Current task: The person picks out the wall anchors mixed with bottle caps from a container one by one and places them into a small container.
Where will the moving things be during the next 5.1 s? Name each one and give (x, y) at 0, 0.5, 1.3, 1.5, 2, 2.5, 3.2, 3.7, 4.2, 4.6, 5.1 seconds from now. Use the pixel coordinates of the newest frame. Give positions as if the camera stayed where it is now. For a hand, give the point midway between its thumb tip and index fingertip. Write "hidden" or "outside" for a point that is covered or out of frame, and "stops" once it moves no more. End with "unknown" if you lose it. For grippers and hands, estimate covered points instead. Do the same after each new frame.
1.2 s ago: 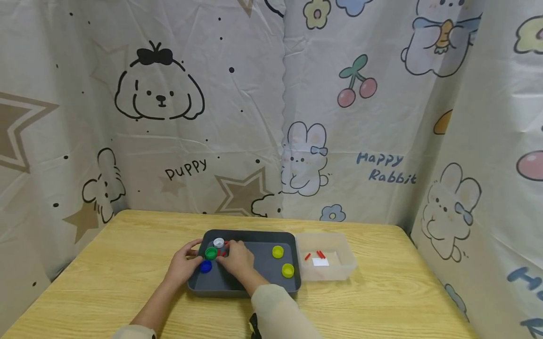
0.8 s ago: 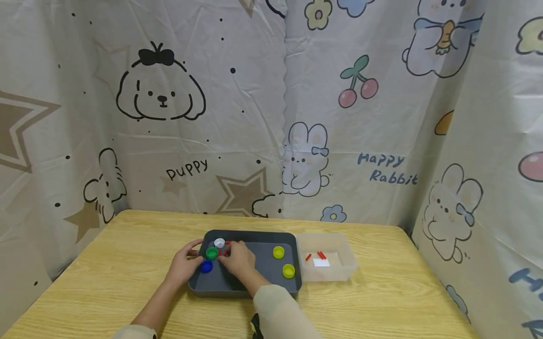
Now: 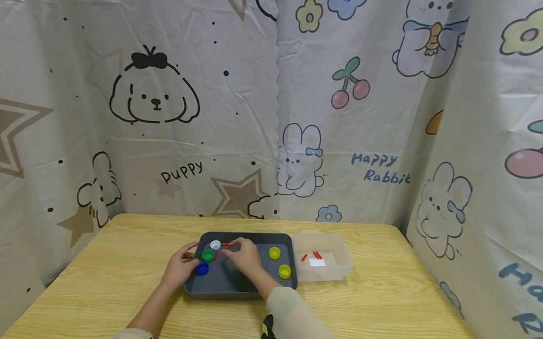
red wall anchor: (228, 246) (238, 246) (254, 244) (257, 243) (269, 239) (281, 235) (299, 235) (313, 237) (308, 255) stops
right hand: (227, 247) (237, 246) (251, 244) (254, 243) (266, 238) (277, 234) (296, 235) (310, 236) (304, 231) (282, 230) (243, 239)

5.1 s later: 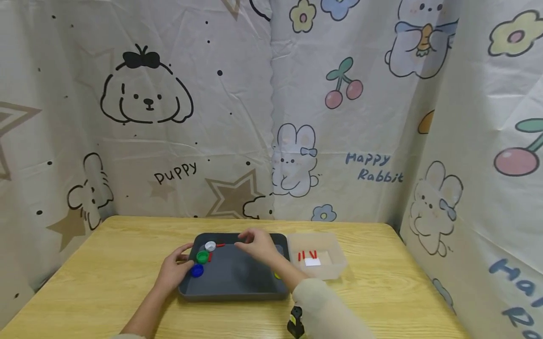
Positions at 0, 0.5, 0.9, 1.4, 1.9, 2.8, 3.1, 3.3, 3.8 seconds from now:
red wall anchor: (210, 256) (210, 256) (210, 256) (211, 255) (221, 251) (246, 246) (251, 243) (257, 242) (282, 238)
right hand: (238, 240) (217, 249) (212, 254) (210, 256) (221, 253) (244, 245) (249, 243) (255, 242) (280, 239)

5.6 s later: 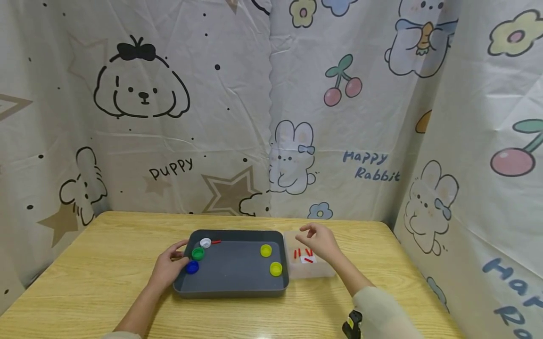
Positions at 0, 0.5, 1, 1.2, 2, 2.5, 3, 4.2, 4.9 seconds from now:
red wall anchor: (216, 242) (216, 242) (216, 242) (216, 242) (216, 242) (216, 243) (219, 247) (237, 235) (258, 229)
right hand: (297, 232) (259, 228) (230, 234) (224, 237) (219, 242) (218, 242) (222, 247) (239, 235) (260, 231)

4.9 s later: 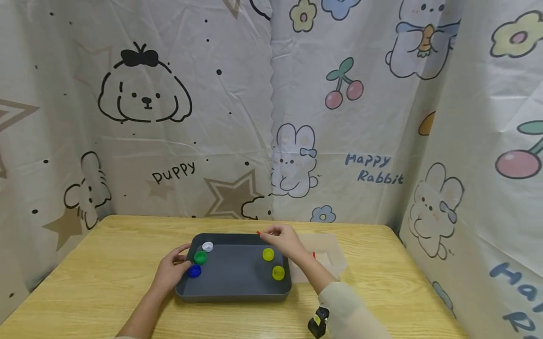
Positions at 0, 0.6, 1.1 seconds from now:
red wall anchor: (260, 233) (285, 235) (305, 240)
right hand: (262, 234) (287, 235) (306, 240)

